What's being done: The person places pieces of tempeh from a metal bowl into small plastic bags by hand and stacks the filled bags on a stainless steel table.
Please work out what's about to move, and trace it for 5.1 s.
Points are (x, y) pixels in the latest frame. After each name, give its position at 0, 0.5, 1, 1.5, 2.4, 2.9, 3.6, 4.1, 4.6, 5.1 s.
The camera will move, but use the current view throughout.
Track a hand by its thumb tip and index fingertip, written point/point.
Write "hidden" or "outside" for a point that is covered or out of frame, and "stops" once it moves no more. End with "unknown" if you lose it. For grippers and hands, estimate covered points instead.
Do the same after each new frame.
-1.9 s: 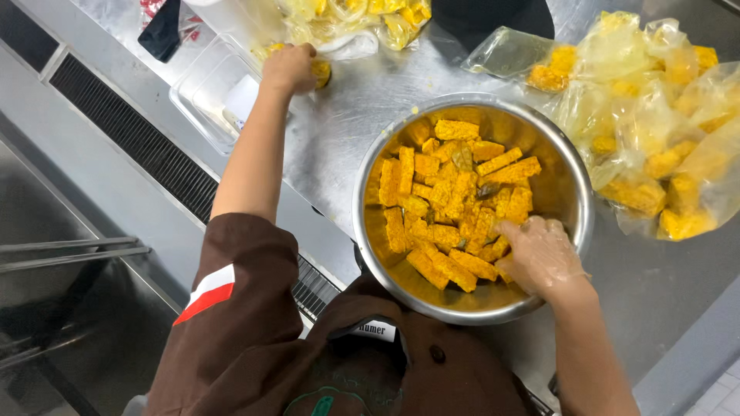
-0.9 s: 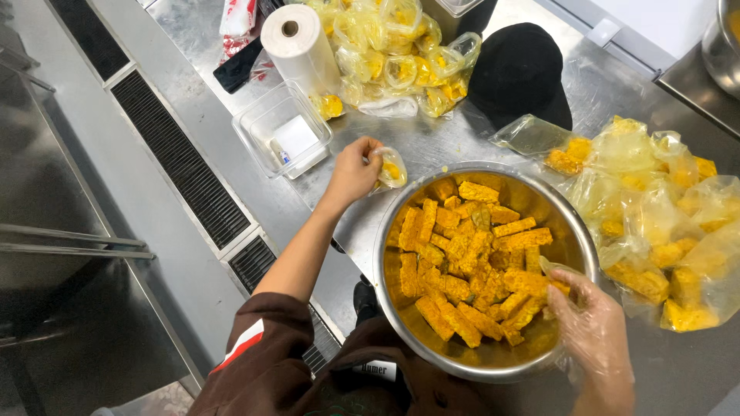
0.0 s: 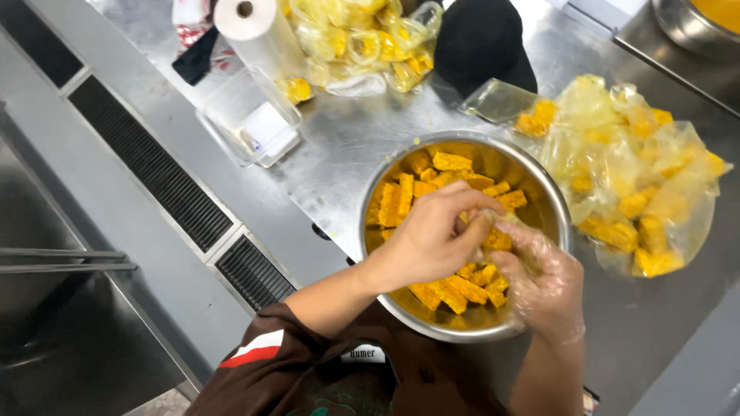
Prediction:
small plastic bag with yellow food: (486, 229) (488, 236) (529, 274) (682, 185) (639, 146) (639, 146) hidden hidden hidden hidden
small plastic bag with yellow food: hidden hidden hidden hidden (364, 52) (379, 94) (421, 205) (488, 232) (501, 240) (518, 238)
yellow tempeh piece: hidden hidden hidden hidden (459, 289) (456, 292) (515, 244) (499, 253) hidden hidden
left hand: (485, 219)/(496, 215) (490, 243)/(511, 234) (509, 259)/(517, 248) (676, 147)/(690, 141) (345, 76)/(336, 51) unknown
right hand: (491, 250)/(498, 221) (487, 240)/(490, 221) (544, 268)/(566, 269) (480, 291)/(486, 276) (463, 305)/(462, 277) (471, 304)/(464, 289) (522, 255)/(516, 239) (490, 265)/(508, 241) (488, 252)/(501, 239) (524, 244)/(531, 249)

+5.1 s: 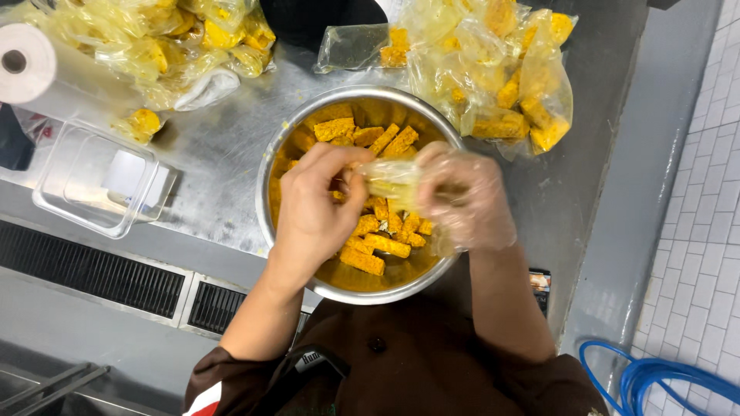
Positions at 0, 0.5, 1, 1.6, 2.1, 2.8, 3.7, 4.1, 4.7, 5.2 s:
small plastic bag with yellow food: (387, 185) (426, 168) (435, 171) (467, 147) (565, 30) (491, 45) stops
small plastic bag with yellow food: hidden hidden hidden hidden hidden (199, 55) (274, 135) (334, 151) (388, 170) (394, 189)
small plastic bag with yellow food: hidden hidden hidden hidden hidden hidden (246, 145) (246, 130) stops
yellow tempeh piece: hidden hidden hidden hidden hidden (376, 259) (409, 163) (374, 175) hidden hidden
left hand: (360, 172)/(369, 154) (406, 174)/(424, 150) (434, 197)/(464, 163) (434, 151)/(452, 123) (521, 16)/(532, 13) (203, 86)/(199, 57) (255, 123)/(253, 96) (331, 168)/(329, 112) (381, 204)/(378, 130) (386, 171)/(387, 123)
right hand: (402, 185)/(408, 187) (456, 177)/(453, 180) (419, 209)/(421, 194) (511, 154)/(510, 147) (425, 237)/(418, 224) (397, 284)/(396, 257) (415, 184)/(416, 152) (374, 186)/(374, 156) (388, 176)/(390, 163) (429, 204)/(444, 193)

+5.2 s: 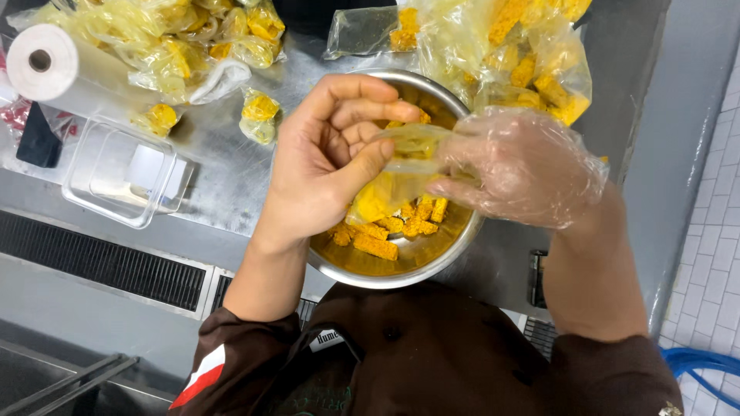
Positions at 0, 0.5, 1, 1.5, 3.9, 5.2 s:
small plastic bag with yellow food: (395, 173) (433, 174) (415, 127) (396, 133) (519, 8) (519, 8)
small plastic bag with yellow food: (259, 116) (259, 116) (259, 116) (259, 116) (259, 116) (284, 173)
left hand: (388, 156)/(387, 105) (440, 172)/(438, 123) (332, 133)/(376, 119) (325, 154)/(332, 98) (261, 79)/(258, 75) (263, 156)/(242, 123)
right hand: (435, 190)/(451, 178) (401, 210)/(401, 161) (449, 111)/(433, 96) (433, 146)/(422, 118) (425, 226)/(429, 180) (419, 142)/(411, 119)

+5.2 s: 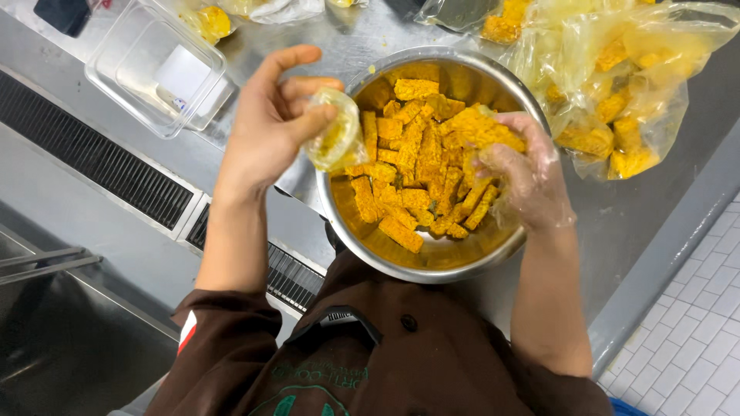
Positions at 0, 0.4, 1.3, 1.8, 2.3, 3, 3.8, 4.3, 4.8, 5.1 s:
small plastic bag with yellow food: (335, 131) (416, 159) (395, 143) (417, 114) (438, 115) (583, 155) (584, 100) stops
small plastic bag with yellow food: hidden hidden hidden hidden hidden hidden hidden outside (315, 62) (302, 123)
yellow tempeh piece: (486, 131) (460, 170) (428, 166) (425, 109) hidden hidden (571, 97) stops
left hand: (328, 108)/(316, 64) (413, 155)/(411, 102) (403, 179)/(441, 160) (376, 133)/(381, 103) (416, 113)/(417, 73) (572, 101)/(601, 82) outside (317, 2)/outside unknown
right hand: (494, 149)/(492, 120) (462, 193)/(472, 152) (416, 183)/(429, 141) (425, 125)/(417, 104) (442, 102)/(445, 89) (642, 187)/(620, 171) (467, 214)/(469, 207) (458, 215)/(462, 199) (427, 202)/(429, 173) (378, 189)/(398, 165)

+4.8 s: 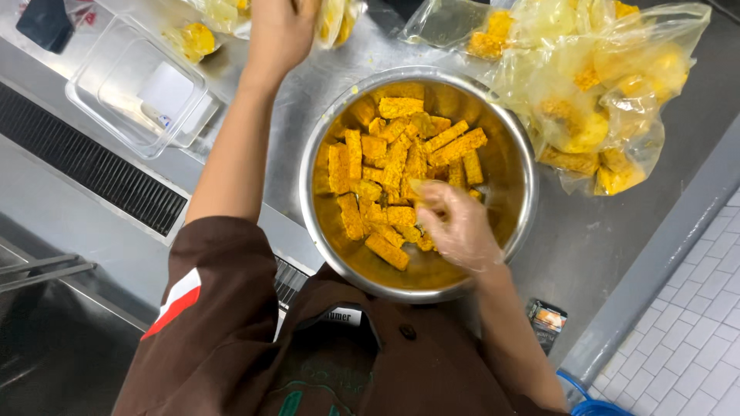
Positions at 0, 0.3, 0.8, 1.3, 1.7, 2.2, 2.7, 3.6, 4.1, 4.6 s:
small plastic bag with yellow food: (307, 74) (293, 133) (353, 142) (386, 154) (394, 159) (387, 185) (434, 157) (512, 5) (463, 34) (463, 34)
yellow tempeh piece: hidden hidden (425, 150) (427, 166) (418, 171) hidden hidden hidden hidden hidden
right hand: (414, 211)/(417, 183) (367, 197)/(387, 174) (447, 163)/(434, 143) (433, 172)/(443, 146) (410, 180)/(423, 153) (402, 203)/(400, 178) (434, 162)/(455, 147) (457, 209)/(462, 195) (440, 206)/(455, 177) (385, 158)/(372, 130)

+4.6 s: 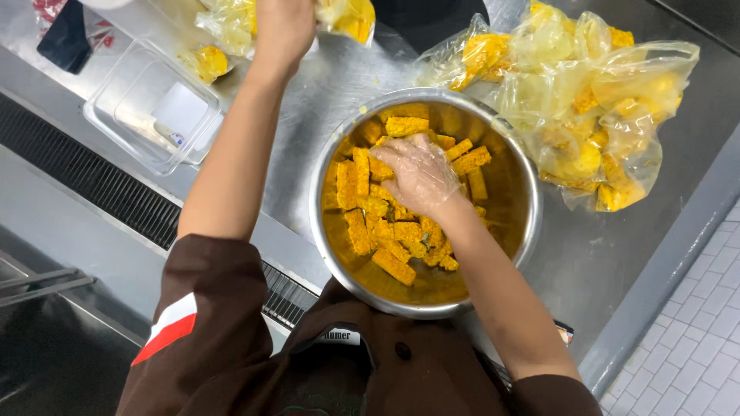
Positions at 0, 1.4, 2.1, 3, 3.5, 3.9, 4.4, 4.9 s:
small plastic bag with yellow food: (347, 17) (426, 188) (426, 175) (465, 90) (483, 50) stops
small plastic bag with yellow food: hidden hidden hidden hidden hidden hidden (311, 160) (372, 175)
yellow tempeh piece: (382, 165) (432, 199) (428, 178) hidden hidden hidden hidden hidden
yellow tempeh piece: hidden hidden hidden hidden (394, 118) (394, 118) (380, 129) (390, 170)
left hand: outside/(303, 6) (423, 180)/(423, 178) (412, 188)/(427, 142) unknown
right hand: (391, 178)/(378, 151) (424, 228)/(435, 183) (438, 190)/(465, 161) (429, 238)/(433, 213) (434, 226)/(444, 200) (433, 198)/(434, 168) (383, 145)/(376, 125) (388, 185)/(403, 159)

